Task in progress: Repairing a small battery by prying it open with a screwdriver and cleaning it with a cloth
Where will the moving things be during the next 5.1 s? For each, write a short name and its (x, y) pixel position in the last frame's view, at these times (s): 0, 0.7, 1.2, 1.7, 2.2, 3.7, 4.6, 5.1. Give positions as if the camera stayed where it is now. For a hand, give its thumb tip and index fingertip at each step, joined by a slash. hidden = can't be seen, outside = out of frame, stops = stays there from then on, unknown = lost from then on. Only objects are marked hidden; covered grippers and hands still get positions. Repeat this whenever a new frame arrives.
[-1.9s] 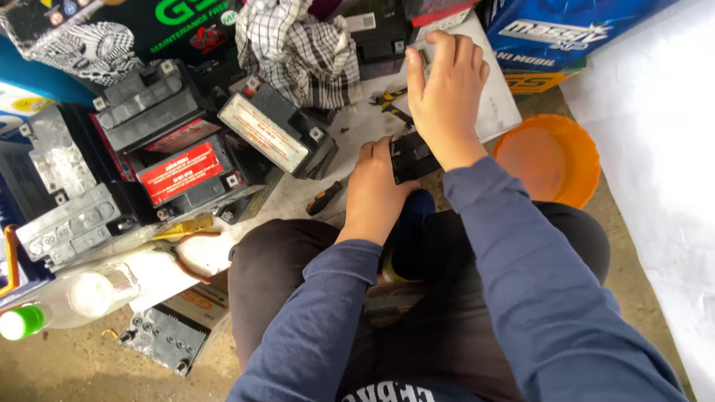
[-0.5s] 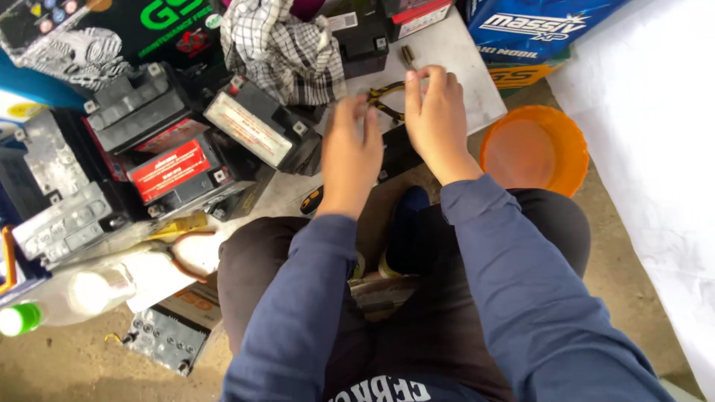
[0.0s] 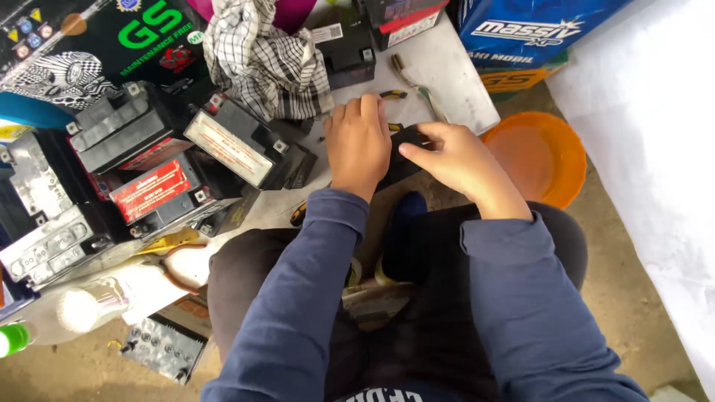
small black battery marked 7N: (402, 154) (410, 158) (416, 161) (409, 157) (411, 159) (388, 153) (409, 166) (392, 151)
left hand: (382, 102)/(374, 104) (413, 82)/(398, 92) (429, 84)/(412, 94) (436, 82)/(417, 64) unknown
right hand: (402, 149)/(419, 132) (412, 170)/(403, 151) (415, 176)/(412, 163) (409, 172)/(414, 160) (417, 181)/(410, 158) (417, 154)/(408, 124) (404, 185)/(415, 168) (426, 164)/(416, 137)

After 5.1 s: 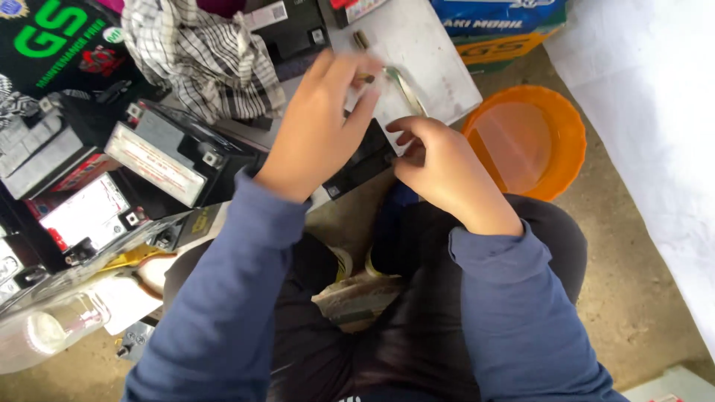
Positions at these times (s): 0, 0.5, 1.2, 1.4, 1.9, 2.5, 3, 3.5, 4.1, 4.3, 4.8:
small black battery marked 7N: (360, 159) (363, 150) (363, 154) (363, 154) (356, 154) (363, 154) (357, 159) (348, 152) (352, 155) (349, 158) (348, 170)
black battery cap strip: hidden hidden hidden hidden hidden hidden (360, 156) (351, 151) (353, 155) (353, 156) (341, 176)
left hand: (375, 94)/(380, 68) (362, 155)/(364, 138) (362, 145)/(366, 138) (363, 146)/(367, 138) (366, 147)/(355, 126) (368, 149)/(353, 112) (327, 174)/(320, 147) (329, 172)/(323, 145) (333, 168)/(326, 146) (332, 172)/(325, 144) (352, 190)/(327, 145)
right hand: (404, 166)/(392, 134) (379, 142)/(383, 132) (372, 136)/(384, 124) (370, 137)/(384, 124) (384, 146)/(384, 138) (385, 141)/(390, 138) (388, 139)/(386, 122) (362, 160)/(383, 127) (371, 155)/(383, 115) (370, 162)/(365, 108) (366, 163)/(366, 157)

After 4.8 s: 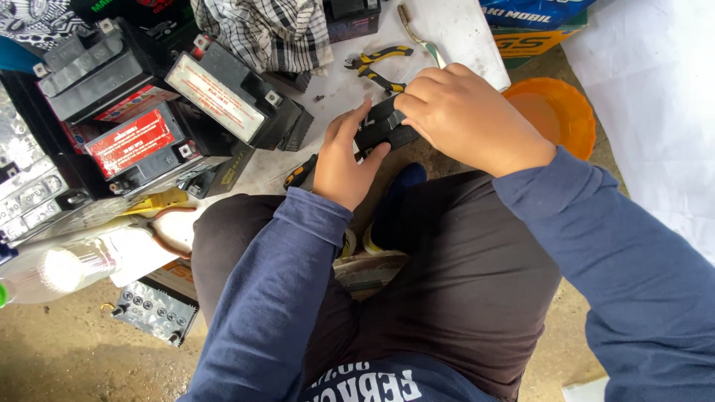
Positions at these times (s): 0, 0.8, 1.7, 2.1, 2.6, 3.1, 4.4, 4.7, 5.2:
small black battery marked 7N: (385, 126) (381, 131) (410, 136) (327, 235) (240, 254) (229, 257) (240, 251) (243, 250) (250, 250)
black battery cap strip: (382, 127) hidden (415, 131) (330, 231) (235, 239) (220, 243) (244, 244) (246, 242) (257, 242)
screwdriver with black and orange handle: (303, 171) (303, 171) (303, 171) (303, 171) (336, 134) (333, 148) (312, 368) (315, 358) (321, 363)
left hand: (382, 152)/(366, 103) (386, 163)/(371, 99) (397, 174)/(372, 105) (335, 284)/(274, 210) (259, 298)/(182, 240) (250, 300)/(177, 242) (265, 287)/(185, 254) (267, 286)/(186, 253) (272, 285)/(195, 250)
right hand: (408, 117)/(410, 109) (400, 127)/(401, 116) (419, 173)/(429, 95) (351, 276)/(339, 171) (321, 160)/(326, 138) (320, 160)/(351, 134) (378, 395)/(366, 369) (369, 379)/(354, 352) (370, 382)/(354, 360)

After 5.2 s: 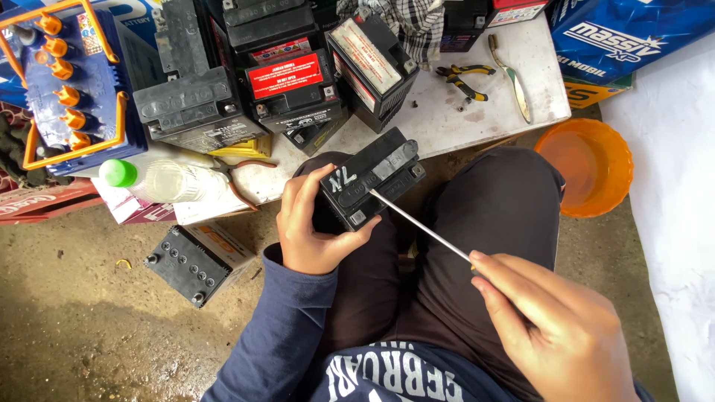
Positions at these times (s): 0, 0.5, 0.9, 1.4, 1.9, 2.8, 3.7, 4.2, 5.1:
black battery cap strip: (378, 173) (375, 169) (376, 168) (382, 170) (384, 169) (386, 172) (386, 169) (394, 174) (389, 169)
screwdriver with black and orange handle: (458, 252) (445, 255) (442, 252) (448, 254) (443, 251) (448, 262) (434, 266) (461, 274) (434, 269)
right hand: (482, 288)/(479, 260) (459, 291)/(463, 262) (455, 288)/(459, 259) (462, 285)/(466, 260) (469, 281)/(456, 254) (467, 292)/(470, 266) (454, 297)/(451, 269) (481, 297)/(479, 271) (442, 293)/(447, 265)

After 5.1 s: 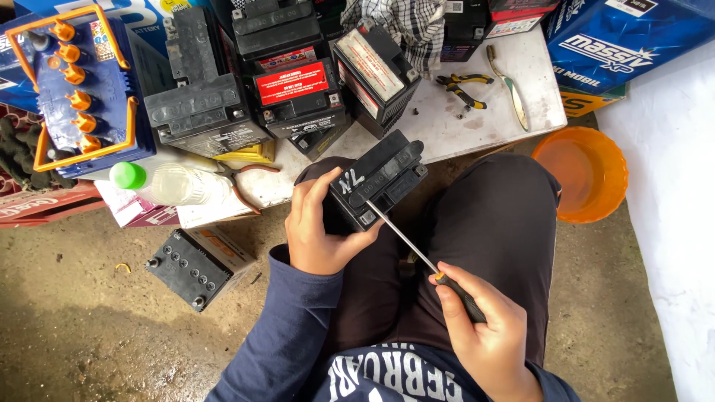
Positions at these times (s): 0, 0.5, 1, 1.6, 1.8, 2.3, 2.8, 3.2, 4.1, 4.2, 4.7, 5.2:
small black battery marked 7N: (375, 181) (373, 179) (375, 183) (378, 188) (374, 189) (376, 189) (376, 190) (374, 195) (380, 199) stops
black battery cap strip: (387, 174) (384, 170) (388, 177) (391, 184) (384, 183) (385, 186) (387, 186) (372, 204) (418, 168) (413, 175) (391, 208) (382, 210)
screwdriver with black and orange handle: (429, 265) (419, 259) (432, 253) (500, 157) (473, 148) (459, 153) (387, 139) stops
left hand: (376, 222)/(333, 171) (375, 220)/(331, 168) (378, 222)/(334, 173) (380, 225)/(339, 179) (378, 222)/(331, 177) (379, 223)/(332, 179) (379, 225)/(332, 180) (379, 233)/(340, 180) (374, 240)/(344, 181) stops
right hand: (440, 294)/(444, 266) (451, 278)/(427, 265) (443, 279)/(443, 253) (507, 191)/(505, 169) (476, 173)/(479, 155) (444, 172)/(459, 149) (438, 152)/(447, 130) (393, 209)/(380, 186) (420, 195)/(425, 124) (409, 202)/(406, 154) (410, 208)/(412, 172) (410, 206)/(398, 179)

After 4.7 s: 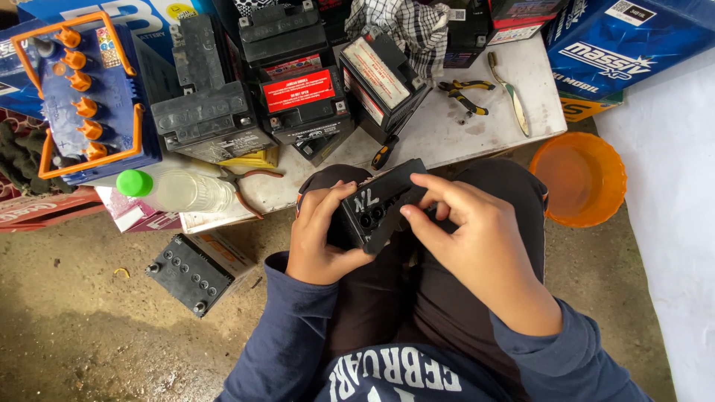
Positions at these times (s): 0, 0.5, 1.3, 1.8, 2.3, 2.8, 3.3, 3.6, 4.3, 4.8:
small black battery marked 7N: (385, 205) (384, 205) (382, 206) (382, 208) (383, 216) (379, 212) (383, 207) (371, 206) (354, 206) (362, 211)
black battery cap strip: (393, 217) (385, 218) (372, 222) (381, 215) (388, 218) (375, 217) (381, 204) (374, 201) (358, 206) (381, 212)
left hand: (380, 245)/(351, 187) (378, 246)/(350, 187) (374, 251)/(348, 188) (375, 251)/(352, 190) (370, 258)/(357, 188) (368, 251)/(372, 205) (363, 249)/(360, 205) (355, 249)/(348, 204) (329, 226)/(337, 181) (366, 216)/(364, 161)
right hand: (413, 217)/(415, 180) (413, 215)/(401, 188) (396, 225)/(379, 204) (394, 236)/(372, 218) (395, 236)/(369, 219) (393, 220)/(379, 210) (406, 200)/(394, 157) (414, 192)/(391, 166) (395, 199)/(379, 172) (401, 211)/(382, 178)

